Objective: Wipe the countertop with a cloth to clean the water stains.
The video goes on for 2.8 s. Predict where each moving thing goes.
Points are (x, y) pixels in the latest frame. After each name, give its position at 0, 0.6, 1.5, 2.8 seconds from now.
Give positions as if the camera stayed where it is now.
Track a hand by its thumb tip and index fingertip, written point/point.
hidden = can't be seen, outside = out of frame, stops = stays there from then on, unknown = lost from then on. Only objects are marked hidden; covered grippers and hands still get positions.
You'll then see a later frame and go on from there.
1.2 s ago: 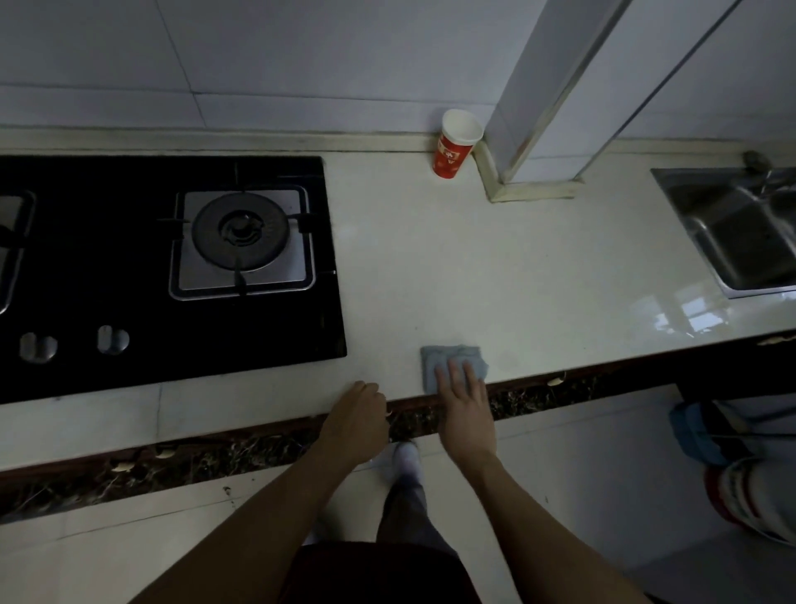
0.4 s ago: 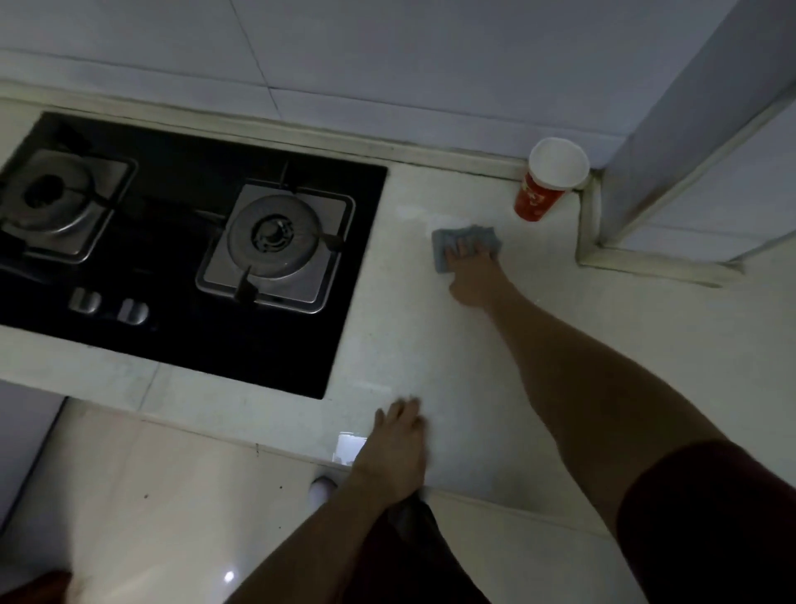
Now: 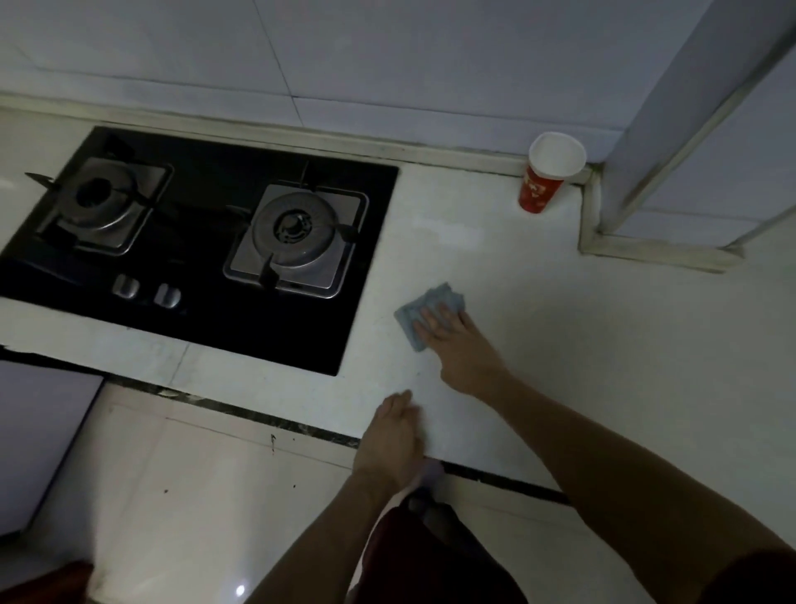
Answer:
blue-gray cleaning cloth: (429, 315) (610, 469) (526, 287) (768, 382)
left hand: (415, 426)/(417, 399) (507, 513)/(503, 482) (486, 399)/(479, 360) (558, 436)/(561, 414)
right hand: (451, 360)/(423, 326) (610, 547)/(595, 485) (522, 326)/(510, 283) (718, 402)/(749, 369)

